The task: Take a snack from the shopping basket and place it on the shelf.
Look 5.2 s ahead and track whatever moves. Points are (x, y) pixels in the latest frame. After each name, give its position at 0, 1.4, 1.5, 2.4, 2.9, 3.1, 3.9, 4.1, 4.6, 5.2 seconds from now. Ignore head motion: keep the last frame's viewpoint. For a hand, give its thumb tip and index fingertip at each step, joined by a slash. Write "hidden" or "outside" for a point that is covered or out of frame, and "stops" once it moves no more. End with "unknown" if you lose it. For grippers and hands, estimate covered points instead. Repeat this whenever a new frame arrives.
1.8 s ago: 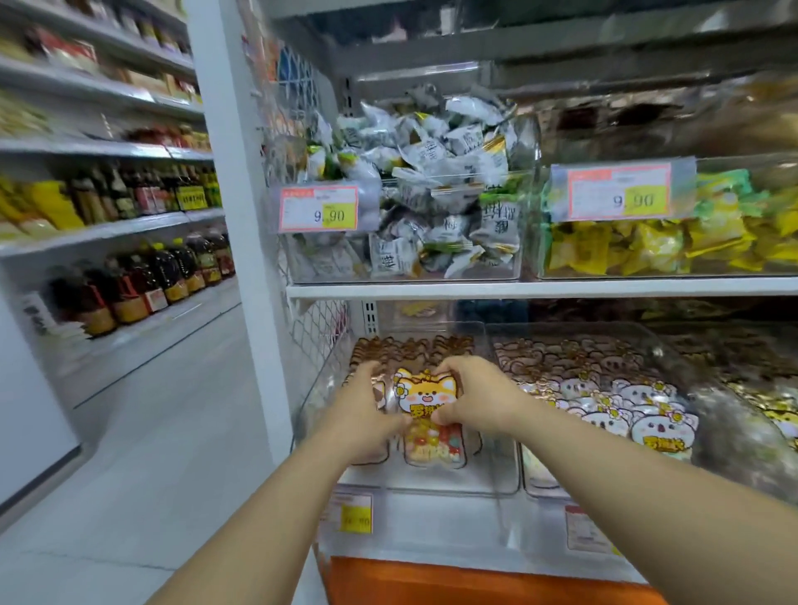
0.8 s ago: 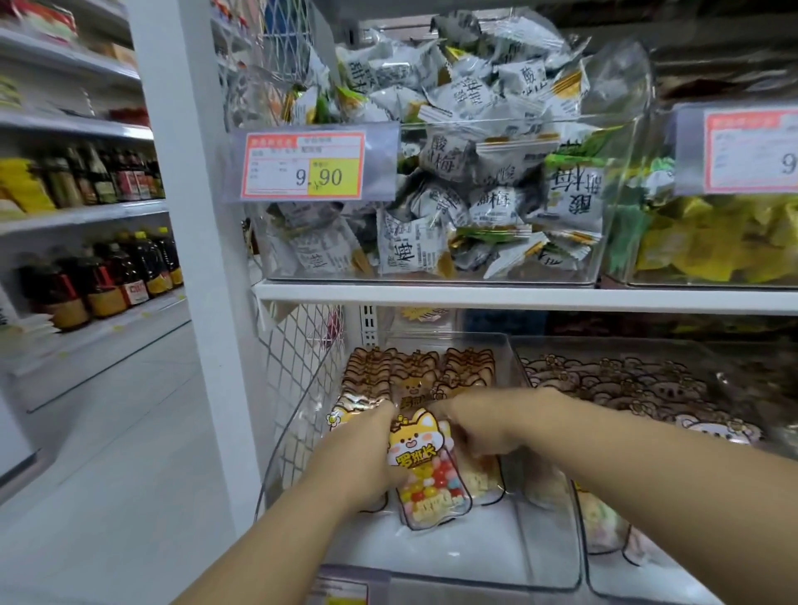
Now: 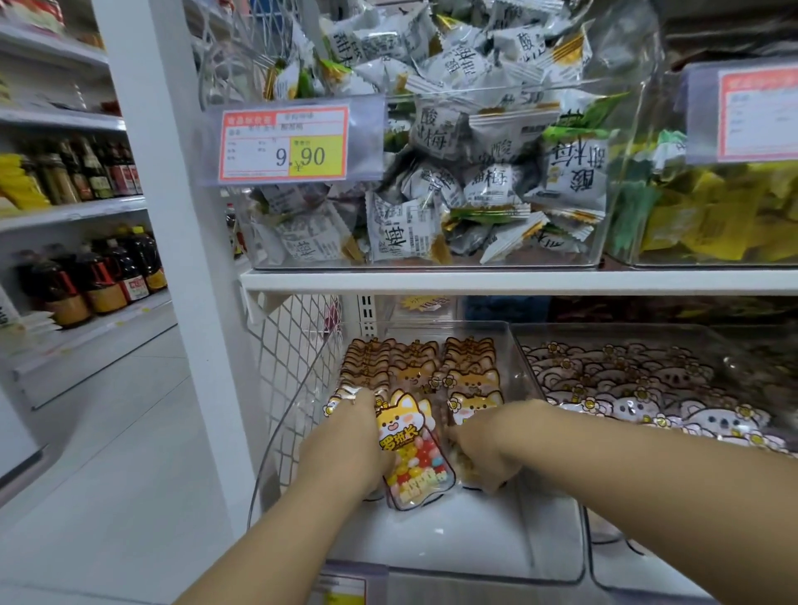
fox packet of colorful candy: (411, 452) (429, 435) (429, 436) (433, 436) (446, 439) (432, 437) (418, 440) stops
left hand: (396, 453)/(373, 417) (364, 454)/(388, 370) (351, 451)/(385, 377) (354, 446)/(380, 380) (348, 445)/(377, 373) (351, 446)/(374, 385) (393, 474)/(439, 467) (381, 484)/(425, 481) (379, 482)/(421, 481) (388, 480)/(437, 474)
right hand: (486, 485)/(460, 439) (424, 438)/(451, 422) (427, 437)/(455, 417) (433, 443)/(473, 405) (455, 444)/(461, 437) (445, 445)/(449, 428) (441, 425)/(465, 419) (443, 425)/(442, 406) (447, 467)/(465, 404) (443, 446)/(452, 447)

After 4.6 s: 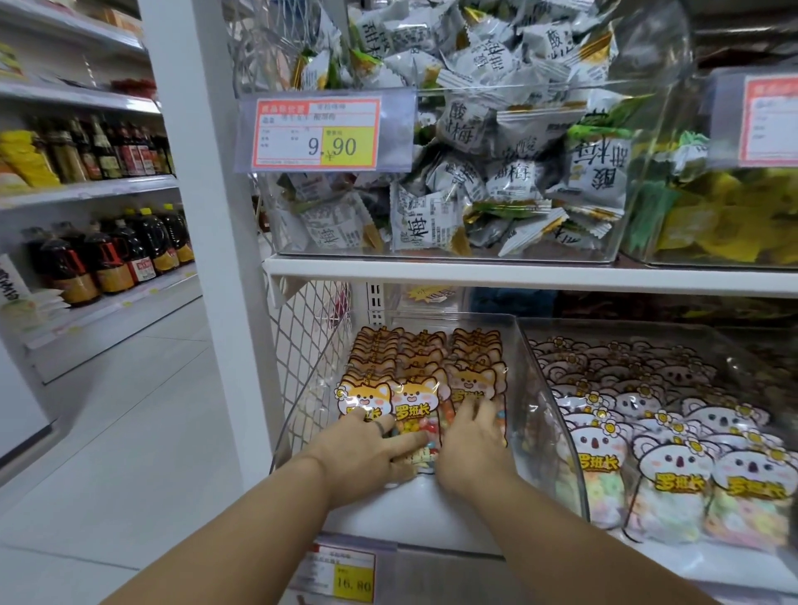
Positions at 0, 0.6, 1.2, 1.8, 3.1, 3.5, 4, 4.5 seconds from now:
fox packet of colorful candy: (418, 424) (419, 427) (438, 418) (417, 427) (421, 422) (427, 428) stops
left hand: (383, 464)/(424, 465) (393, 462)/(440, 459) (385, 457)/(404, 449) (385, 457)/(419, 435) (378, 476)/(421, 465) (371, 463)/(418, 463) outside outside
right hand: (450, 452)/(469, 393) (446, 433)/(455, 434) (444, 435)/(452, 424) (425, 442)/(420, 425) (469, 497)/(460, 445) (492, 482)/(479, 468) outside outside

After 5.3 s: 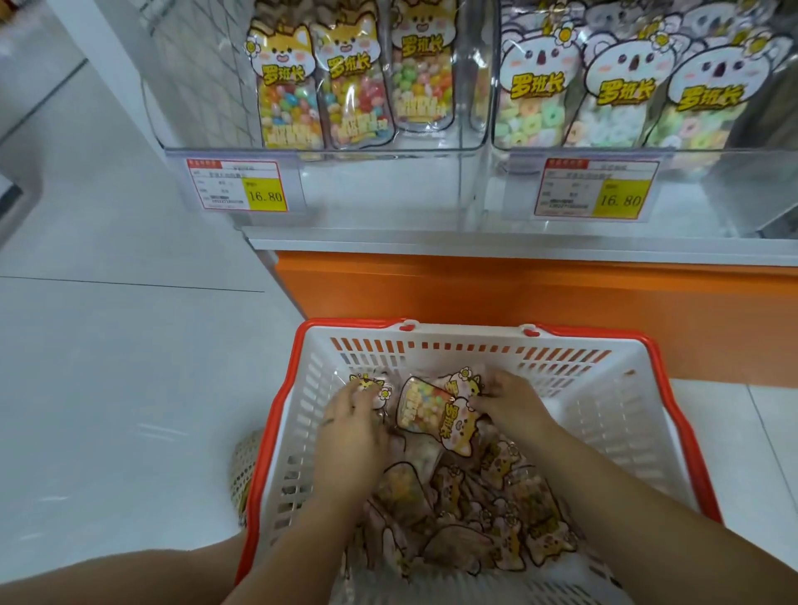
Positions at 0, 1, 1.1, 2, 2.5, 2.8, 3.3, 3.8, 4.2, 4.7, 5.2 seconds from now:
tiger packet of pastel marshmallows: (370, 402) (370, 376) (371, 376) (410, 391) (311, 417) (332, 406) (450, 367) (598, 316) outside outside outside
tiger packet of yellow and pink marshmallows: (459, 389) (508, 402) (516, 419) (457, 360) (305, 373) (326, 354) (466, 313) (676, 227) outside outside outside
tiger packet of pink marshmallows: hidden (379, 559) (379, 559) (379, 559) (379, 546) (393, 531) (611, 436) outside outside outside outside
left hand: (379, 423)/(378, 388) (358, 370)/(374, 349) (355, 369)/(375, 351) (430, 393)/(424, 372) (323, 414)/(314, 396) (339, 408)/(330, 385) (469, 362)/(434, 307) (655, 251)/(594, 252) outside outside outside
right hand: (465, 404)/(471, 381) (533, 330)/(522, 337) (518, 334)/(516, 333) (466, 296)/(435, 306) (404, 541)/(428, 531) (421, 484)/(441, 496) (639, 312)/(615, 309) (721, 273)/(773, 247) outside outside outside

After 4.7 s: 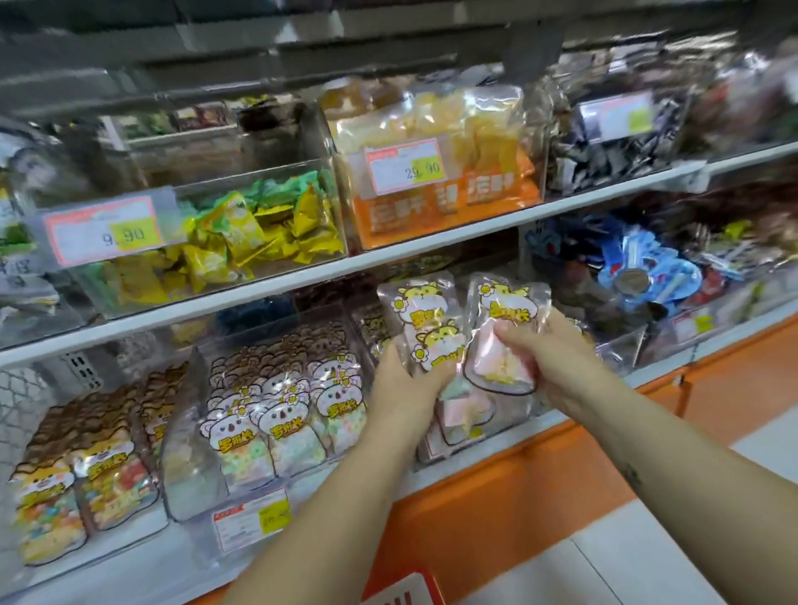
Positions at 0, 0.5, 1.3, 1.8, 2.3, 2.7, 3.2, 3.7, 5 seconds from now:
tiger packet of pastel marshmallows: (454, 384) (427, 359) (420, 366) (422, 361) (437, 362) (470, 356) (500, 348) (491, 350) (480, 359)
tiger packet of yellow and pink marshmallows: (424, 321) (397, 306) (388, 312) (392, 307) (419, 307) (446, 319) (446, 363) (448, 373) (436, 399)
tiger packet of pink marshmallows: (505, 334) (490, 342) (494, 378) (498, 382) (506, 393) stops
left hand: (459, 366)/(432, 345) (420, 345)/(390, 320) (412, 354)/(379, 327) (414, 355)/(389, 326) (434, 362)/(404, 322) (444, 330)/(436, 337) (455, 375)/(421, 372) (453, 366)/(435, 314) (423, 403)/(417, 391)
right hand: (489, 330)/(501, 324) (489, 356)/(491, 330) (509, 348)/(486, 336) (509, 353)/(499, 356) (454, 359)/(454, 303) (469, 351)/(491, 331) (501, 340)/(521, 323) (488, 335)/(509, 318) (494, 388)/(515, 368)

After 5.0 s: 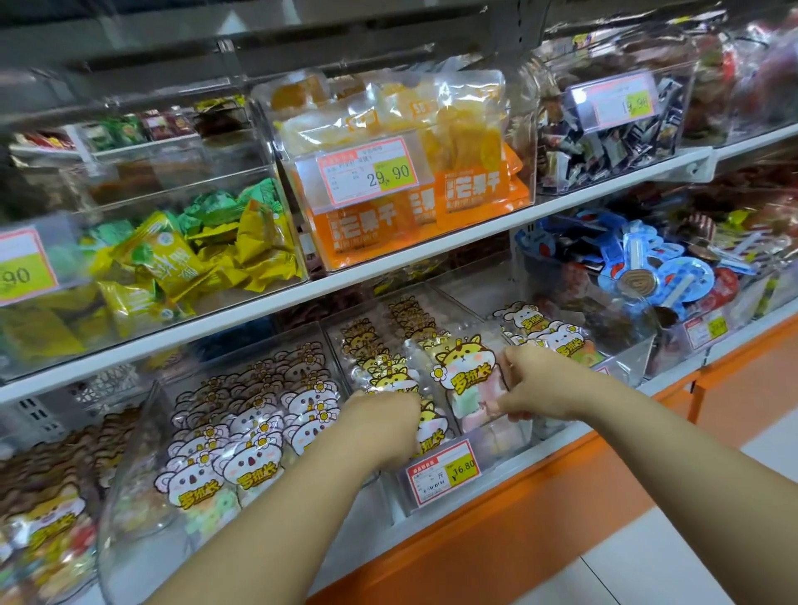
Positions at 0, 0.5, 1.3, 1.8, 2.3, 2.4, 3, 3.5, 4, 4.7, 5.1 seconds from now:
tiger packet of pastel marshmallows: (473, 383) (459, 390) (468, 395) (472, 401) (484, 396) (480, 395) (481, 411) (485, 401) (486, 406) (492, 413) (487, 407)
left hand: (411, 438)/(403, 424) (423, 443)/(409, 397) (428, 447)/(407, 414) (423, 439)/(405, 420) (425, 442)/(403, 407) (424, 448)/(403, 407) (490, 379)/(473, 396) (480, 412)/(449, 407) (476, 416)/(462, 407) (475, 402)/(476, 388) (463, 406)/(468, 382)
right hand: (490, 416)/(512, 392) (473, 420)/(507, 411) (485, 390)/(470, 391) (485, 422)/(491, 412) (448, 419)/(481, 427) (436, 418)/(474, 419) (486, 416)/(482, 415) (484, 448)/(495, 435) (469, 467)/(478, 408) (507, 390)/(491, 384) (511, 403)/(491, 385)

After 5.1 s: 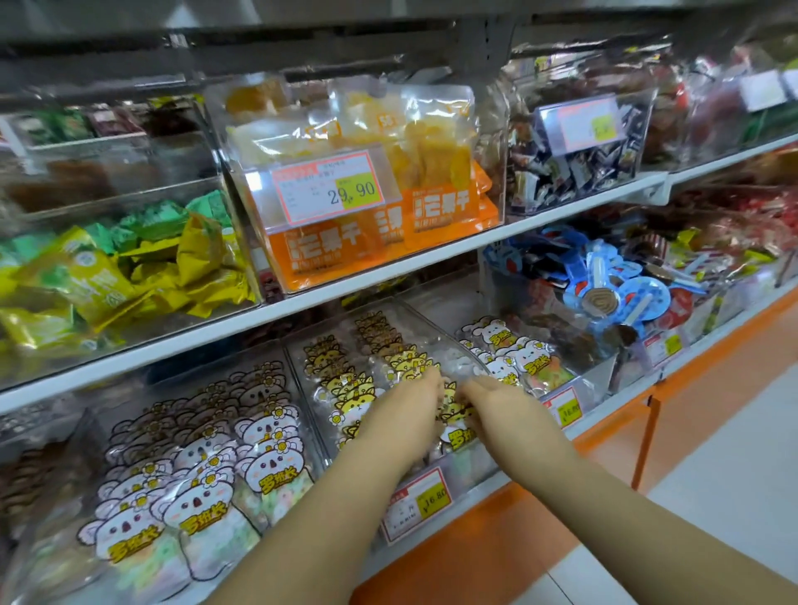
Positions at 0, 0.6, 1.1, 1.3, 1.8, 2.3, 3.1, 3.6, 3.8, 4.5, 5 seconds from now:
tiger packet of pastel marshmallows: (458, 430) (475, 424) stops
left hand: (432, 430)/(437, 404) outside outside outside outside outside outside outside outside outside outside
right hand: (481, 425)/(461, 407) outside outside outside outside outside outside outside outside outside outside

